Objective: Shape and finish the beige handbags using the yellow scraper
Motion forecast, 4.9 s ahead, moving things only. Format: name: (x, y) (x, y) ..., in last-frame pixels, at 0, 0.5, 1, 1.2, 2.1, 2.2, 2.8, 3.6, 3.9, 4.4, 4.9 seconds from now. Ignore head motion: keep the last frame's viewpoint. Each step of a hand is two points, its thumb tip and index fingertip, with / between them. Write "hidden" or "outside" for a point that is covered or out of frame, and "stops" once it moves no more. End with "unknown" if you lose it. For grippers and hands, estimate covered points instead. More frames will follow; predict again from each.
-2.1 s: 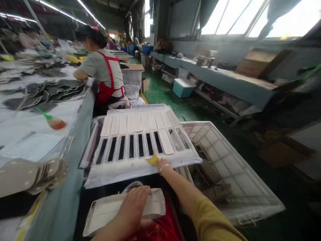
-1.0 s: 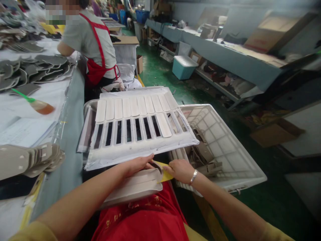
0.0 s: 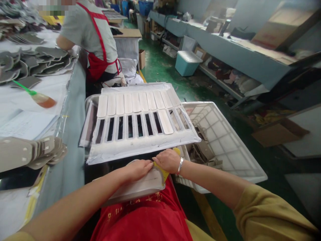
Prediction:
yellow scraper: (164, 170) (158, 169) (156, 157) (173, 171) (165, 183) (164, 182) (156, 174) (119, 168) (100, 172) (101, 174) (99, 169)
beige handbag: (136, 185) (125, 182) (131, 181) (126, 187) (125, 185) (123, 183) (117, 182) (121, 187) (125, 183) (127, 181) (129, 179)
left hand: (155, 164)/(152, 171) (154, 188)/(145, 162) (147, 194)/(136, 159) (161, 198)/(156, 161) (155, 184)/(160, 160) (153, 183)/(160, 160) (156, 188)/(151, 156) (72, 186)/(95, 172) (72, 183)/(98, 172) (80, 183)/(97, 175) (84, 182)/(94, 179)
right hand: (153, 159)/(159, 162) (142, 163)/(149, 163) (144, 152)/(151, 152) (167, 158)/(172, 162) (165, 166)/(167, 173) (165, 166)/(167, 173) (157, 162)/(160, 166) (109, 158)/(121, 159) (78, 169)/(95, 164) (75, 180)/(90, 172) (75, 179)/(90, 170)

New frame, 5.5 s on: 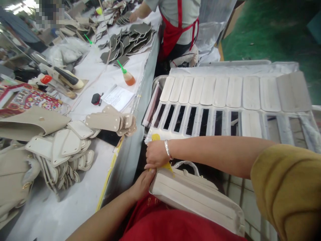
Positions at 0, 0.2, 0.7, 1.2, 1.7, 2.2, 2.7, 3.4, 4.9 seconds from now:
yellow scraper: (166, 165) (171, 172) (173, 178) (182, 194) outside (147, 228) (143, 215) hidden (150, 203)
beige handbag: (196, 201) (199, 202) (197, 204) (196, 212) (178, 215) (183, 217) (184, 209) (194, 203) (187, 205)
left hand: (153, 169)/(160, 177) (159, 170)/(166, 169) (164, 183)/(169, 171) (174, 192)/(177, 160) (143, 179)/(155, 170) (133, 177)/(155, 172) (139, 173)/(155, 169) (167, 177)/(168, 170) (160, 161)/(166, 171)
right hand: (146, 169)/(152, 164) (151, 166)/(159, 164) (155, 167)/(164, 167) (170, 177)/(173, 176) outside (146, 226)/(150, 221) (143, 212)/(145, 204) unknown

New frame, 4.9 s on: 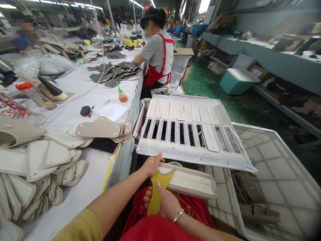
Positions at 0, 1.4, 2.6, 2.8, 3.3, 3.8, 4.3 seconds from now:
yellow scraper: (159, 189) (167, 155) (162, 150) (162, 150) (168, 153) (167, 144) (153, 152)
beige handbag: (186, 181) (179, 176) (185, 172) (186, 171) (190, 177) (173, 180) (162, 179)
left hand: (162, 154)/(165, 164) (157, 157)/(161, 162) (159, 150)/(167, 158) (160, 150)/(168, 157) (168, 154)/(169, 161) (149, 166)/(155, 161) (149, 167)/(155, 161)
right hand: (157, 181)/(151, 189) (157, 154)/(163, 151) (145, 157)/(150, 153) (146, 158)/(150, 153) (151, 155)/(159, 153) (162, 125)/(163, 143) (151, 136)/(150, 152)

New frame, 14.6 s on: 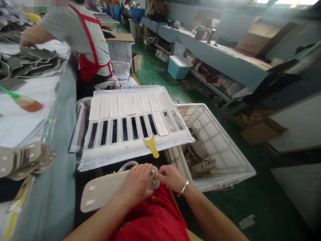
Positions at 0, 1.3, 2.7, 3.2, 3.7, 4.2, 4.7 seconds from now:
beige studded base panel: (118, 188) (116, 185) (109, 186) (108, 184) (109, 186) stops
left hand: (151, 189)/(154, 168) (80, 194)/(75, 203) (78, 195)/(71, 204) (76, 194)/(72, 202) (77, 195)/(72, 202) (78, 192)/(74, 202) (77, 191)/(73, 199)
right hand: (157, 175)/(159, 180) (100, 210)/(96, 178) (96, 209)/(97, 178) (95, 207)/(96, 177) (95, 208)/(97, 177) (86, 210)/(87, 182) (83, 209)/(85, 183)

